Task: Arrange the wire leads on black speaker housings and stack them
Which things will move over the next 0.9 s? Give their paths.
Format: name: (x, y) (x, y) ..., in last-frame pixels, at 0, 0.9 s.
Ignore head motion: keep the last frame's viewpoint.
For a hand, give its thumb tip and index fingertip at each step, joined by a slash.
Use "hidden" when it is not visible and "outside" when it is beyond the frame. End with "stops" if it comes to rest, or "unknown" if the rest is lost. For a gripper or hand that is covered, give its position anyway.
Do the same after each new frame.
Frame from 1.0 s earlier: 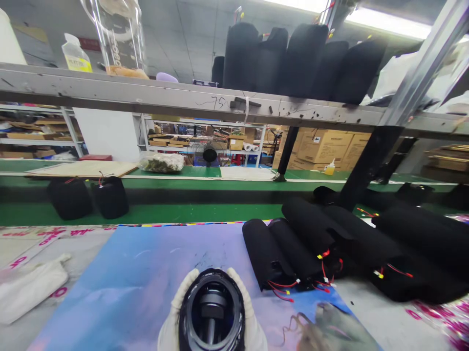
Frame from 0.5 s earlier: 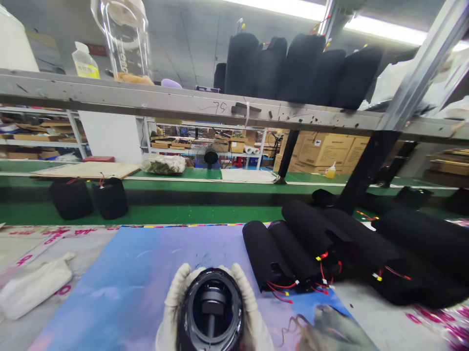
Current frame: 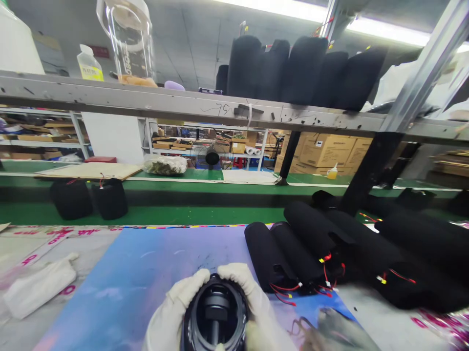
left hand: (206, 320)/(199, 275) (187, 289)/(202, 277)
right hand: (234, 340)/(219, 280) (237, 281)/(224, 280)

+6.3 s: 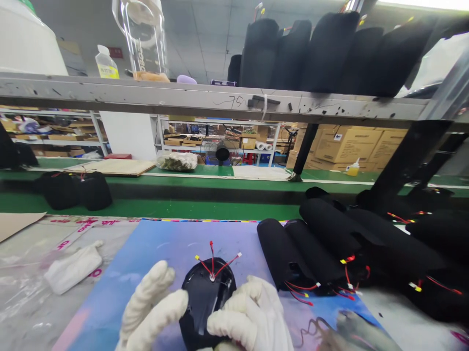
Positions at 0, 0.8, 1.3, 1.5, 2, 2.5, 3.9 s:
black speaker housing with red wire leads: hidden (209, 314) (200, 318) (196, 319) (210, 319) (199, 321) (203, 325)

